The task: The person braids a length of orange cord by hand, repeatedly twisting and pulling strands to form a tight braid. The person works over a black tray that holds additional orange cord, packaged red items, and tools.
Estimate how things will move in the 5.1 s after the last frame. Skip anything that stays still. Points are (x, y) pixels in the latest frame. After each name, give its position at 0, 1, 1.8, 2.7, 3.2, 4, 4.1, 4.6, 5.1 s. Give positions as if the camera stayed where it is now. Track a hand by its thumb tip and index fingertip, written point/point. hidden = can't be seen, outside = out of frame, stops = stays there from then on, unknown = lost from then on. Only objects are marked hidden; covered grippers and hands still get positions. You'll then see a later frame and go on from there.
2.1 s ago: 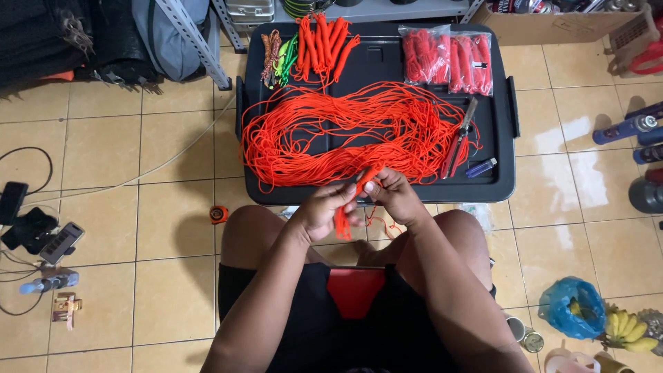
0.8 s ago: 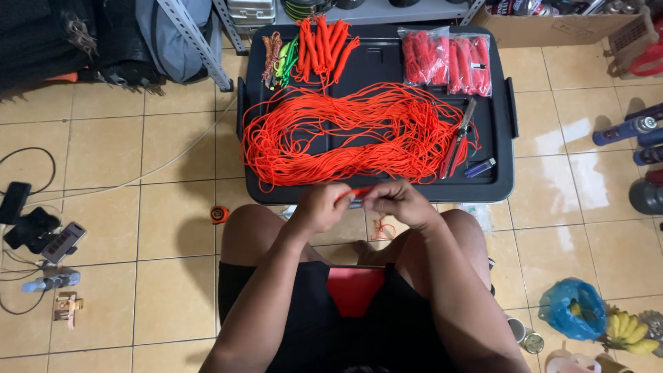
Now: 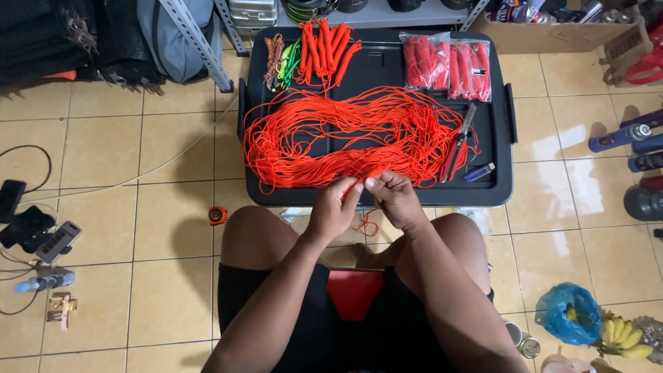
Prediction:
orange cord bundle with loose tail: (362, 179) (361, 187) (370, 213) (347, 178) (364, 192) (348, 177) (348, 184) (356, 187) (360, 211)
left hand: (359, 185)/(366, 186) (358, 189)/(363, 195) (361, 214)/(363, 222) (345, 183)/(346, 180) (356, 198)/(363, 194) (344, 182)/(347, 178) (342, 189)/(346, 187) (346, 192)/(351, 190) (353, 212)/(356, 209)
right hand: (364, 179)/(365, 184) (364, 176)/(367, 187) (369, 196)/(369, 197) (386, 172)/(412, 137) (362, 200)/(361, 186) (352, 197)/(351, 199) (352, 203)/(351, 203) (357, 206)/(356, 204) (367, 201)/(365, 197)

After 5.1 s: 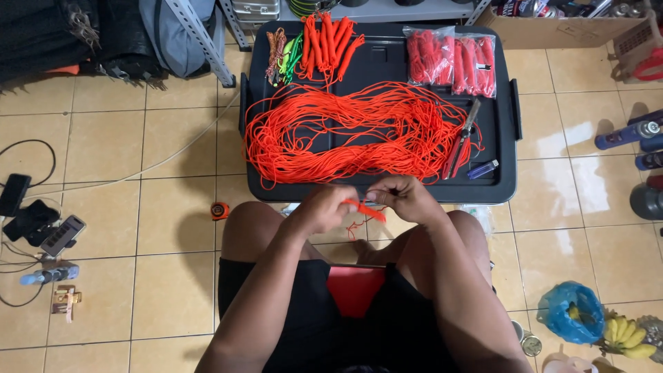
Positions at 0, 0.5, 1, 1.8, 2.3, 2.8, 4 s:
orange cord bundle with loose tail: (360, 207) (353, 177) (369, 198) (360, 175) (355, 186) (361, 185) (374, 219)
left hand: (354, 208)/(357, 206) (348, 182)/(347, 176) (360, 201)/(363, 198) (354, 181)/(359, 183) (344, 186)/(346, 188) (347, 189)/(354, 190) (363, 210)/(363, 222)
right hand: (368, 197)/(365, 193) (353, 200)/(353, 205) (370, 189)/(365, 174) (359, 177)/(358, 179) (367, 200)/(364, 194) (356, 204)/(356, 204) (372, 199)/(372, 198)

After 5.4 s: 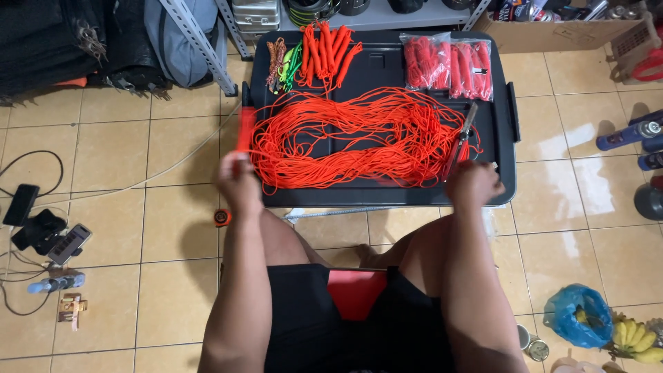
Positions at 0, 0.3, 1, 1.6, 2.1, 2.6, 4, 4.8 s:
orange cord bundle with loose tail: (245, 140) (361, 173) (358, 183) (365, 179) (363, 180) (364, 219) (355, 186) (358, 176)
left hand: (240, 157)/(243, 153) (353, 182)/(360, 176) (348, 171)/(353, 188) (359, 185)/(363, 187) (352, 185)/(358, 186) (350, 219)/(351, 223) (346, 190)/(347, 184) (353, 183)/(355, 176)
right hand: (460, 173)/(463, 170) (354, 183)/(357, 158) (348, 181)/(349, 182) (365, 177)/(364, 181) (374, 172)/(368, 184) (370, 201)/(367, 197) (355, 212)/(355, 212) (357, 177)/(356, 180)

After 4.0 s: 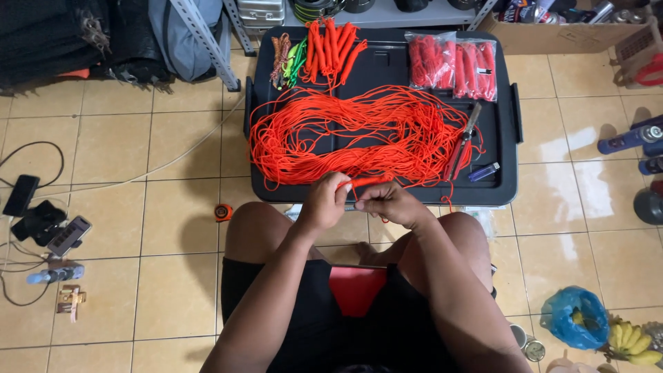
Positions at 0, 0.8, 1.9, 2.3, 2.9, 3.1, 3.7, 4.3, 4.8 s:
orange cord bundle with loose tail: (357, 182) (361, 172) (358, 172) (363, 174) (358, 177) (356, 173) (366, 221) (360, 183) (376, 217)
left hand: (349, 186)/(350, 180) (356, 179)/(358, 173) (352, 177)/(353, 170) (361, 183)/(361, 175) (353, 181)/(354, 184) (349, 178)/(350, 179) (352, 218)/(356, 218) (351, 187)/(352, 183) (361, 212)/(363, 213)
right hand: (357, 208)/(357, 208) (359, 173)/(359, 176) (365, 171)/(364, 182) (363, 174)/(368, 187) (358, 180)/(360, 188) (355, 181)/(356, 187) (366, 194)/(364, 191) (354, 209)/(354, 207) (369, 201)/(367, 198)

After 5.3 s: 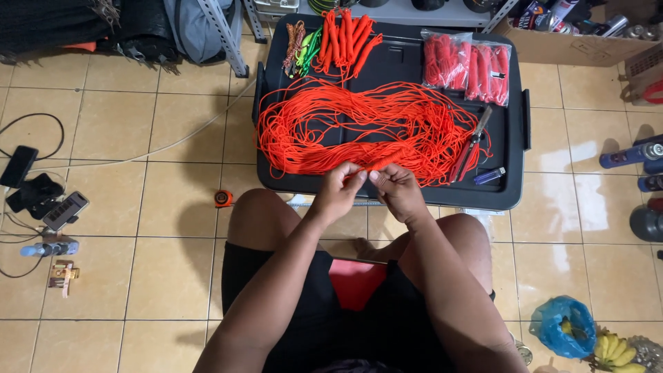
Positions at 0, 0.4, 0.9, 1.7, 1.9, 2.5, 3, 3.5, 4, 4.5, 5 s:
orange cord bundle with loose tail: (375, 167) (373, 170) (375, 166) (235, 111) (298, 116) (365, 148) (392, 187) (388, 187) (363, 160) (385, 210) (360, 161)
left hand: (365, 174)/(366, 174) (358, 165)/(368, 178) (363, 175)/(365, 175) (244, 133)/(247, 131) (296, 138)/(299, 134) (353, 163)/(356, 163) (378, 192)/(382, 195) (375, 195)/(381, 191) (352, 169)/(354, 171) (367, 205)/(369, 209) (346, 164)/(348, 159)
right hand: (368, 173)/(370, 175) (372, 168)/(374, 177) (365, 172)/(369, 180) (500, 161)/(498, 161) (462, 155)/(458, 155) (369, 174)/(369, 171) (372, 176)/(361, 170) (369, 172)/(367, 178) (366, 193)/(367, 194) (373, 192)/(373, 192) (364, 210)/(361, 210)

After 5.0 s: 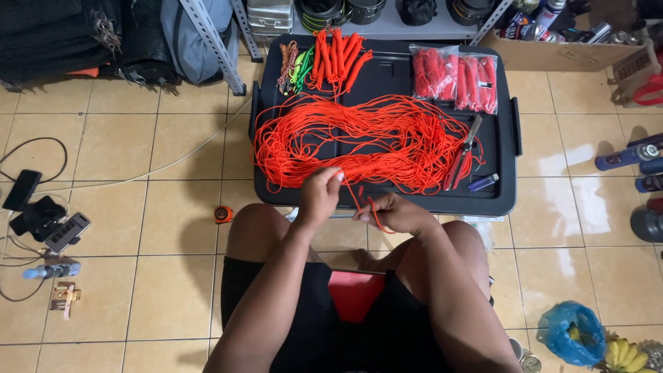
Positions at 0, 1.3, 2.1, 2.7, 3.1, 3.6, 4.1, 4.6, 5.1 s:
orange cord bundle with loose tail: (354, 173) (375, 194) (382, 207) (381, 174) (373, 177) (376, 175) (327, 148) (367, 173) (375, 209)
left hand: (341, 176)/(343, 171) (356, 186)/(361, 183) (370, 200)/(373, 203) (365, 191)/(365, 198) (366, 190)/(365, 190) (362, 190)/(364, 191) (318, 168)/(322, 164) (357, 180)/(360, 176) (358, 206)/(361, 207)
right hand: (360, 221)/(357, 221) (365, 200)/(364, 198) (379, 195)/(376, 182) (359, 182)/(360, 190) (361, 186)/(362, 193) (360, 183)/(362, 195) (374, 200)/(371, 200) (362, 184)/(362, 185) (375, 193)/(375, 189)

